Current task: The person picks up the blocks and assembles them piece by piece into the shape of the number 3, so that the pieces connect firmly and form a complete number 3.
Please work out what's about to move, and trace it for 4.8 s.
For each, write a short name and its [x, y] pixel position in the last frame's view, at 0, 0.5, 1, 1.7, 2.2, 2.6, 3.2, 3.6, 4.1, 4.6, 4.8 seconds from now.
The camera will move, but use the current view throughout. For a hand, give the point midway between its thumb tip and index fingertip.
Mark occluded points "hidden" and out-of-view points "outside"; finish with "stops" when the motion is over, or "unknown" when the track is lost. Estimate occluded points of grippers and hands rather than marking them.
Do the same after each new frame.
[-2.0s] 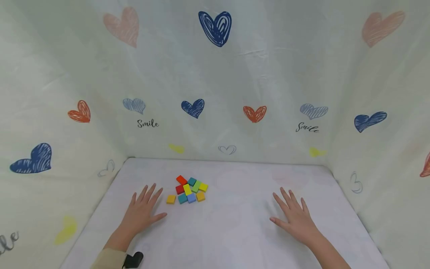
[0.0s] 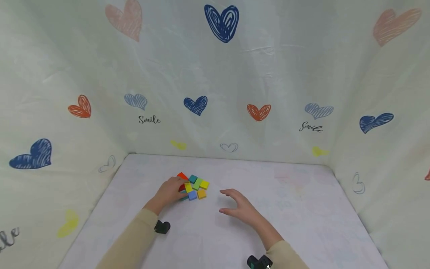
long yellow block: [189, 188] [189, 188] [189, 188] [189, 187] [186, 188] [185, 184] [198, 186] [210, 192] [223, 196] [230, 199] [231, 201]
left hand: [184, 192] [186, 192] [186, 192] [185, 189] [183, 190] [181, 188] [194, 190] [207, 195] [221, 199] [228, 202] [228, 204]
right hand: [218, 202] [214, 202] [211, 204] [210, 204] [208, 205] [208, 204] [219, 199] [225, 199] [233, 198] [237, 201] [236, 203]

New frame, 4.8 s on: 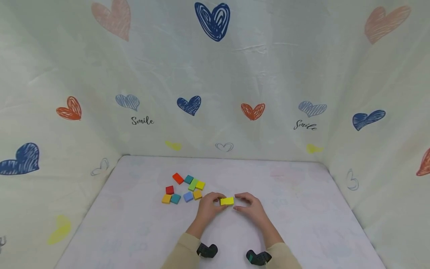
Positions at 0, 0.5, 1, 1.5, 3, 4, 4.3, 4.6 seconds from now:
left hand: [224, 204] [225, 205] [224, 205] [222, 206] [212, 196] [189, 195] stops
right hand: [232, 203] [231, 206] [232, 206] [232, 206] [225, 197] [202, 189] [200, 190] [199, 190]

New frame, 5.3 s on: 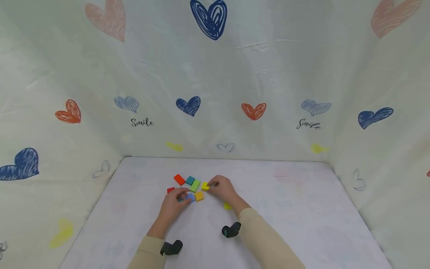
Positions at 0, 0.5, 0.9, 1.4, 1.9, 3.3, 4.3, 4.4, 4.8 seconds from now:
yellow square block: [206, 187] [216, 189] [228, 191] [238, 195] [244, 199] [243, 204] stops
left hand: [188, 197] [197, 198] [208, 200] [219, 202] [223, 206] stops
right hand: [205, 190] [217, 193] [229, 194] [238, 198] [245, 203] [243, 206] stops

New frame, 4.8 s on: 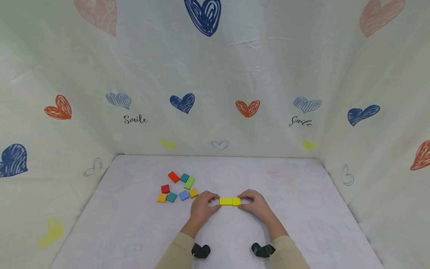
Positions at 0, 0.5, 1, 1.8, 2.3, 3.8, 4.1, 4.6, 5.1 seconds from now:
orange square block: [193, 193] [193, 193] [193, 193] [193, 193] [193, 193] [202, 190] [212, 188] [227, 187] [241, 186]
left hand: [218, 204] [218, 204] [215, 200] [187, 194] [176, 198] [186, 198] [195, 198] [209, 200] [217, 203]

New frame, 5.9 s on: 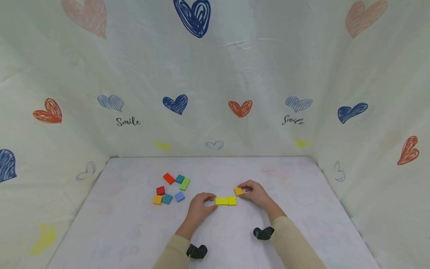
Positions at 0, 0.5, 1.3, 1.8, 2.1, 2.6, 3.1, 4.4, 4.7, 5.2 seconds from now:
left hand: [214, 204] [214, 205] [214, 203] [214, 203] [214, 204] [214, 203] [214, 204] [214, 204] [214, 203] [204, 201]
right hand: [237, 193] [236, 193] [235, 192] [237, 193] [236, 193] [235, 193] [237, 193] [236, 194] [236, 194] [226, 189]

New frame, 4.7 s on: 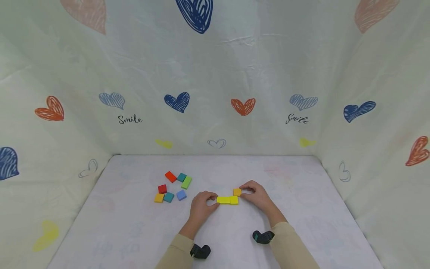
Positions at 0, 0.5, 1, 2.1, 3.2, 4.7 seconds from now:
orange square block: [159, 197] [159, 197] [159, 197] [159, 197] [157, 197] [204, 193]
left hand: [216, 202] [205, 200] [180, 199] [146, 203] [145, 204] [191, 201]
right hand: [238, 193] [228, 188] [200, 195] [159, 201] [156, 200] [204, 198]

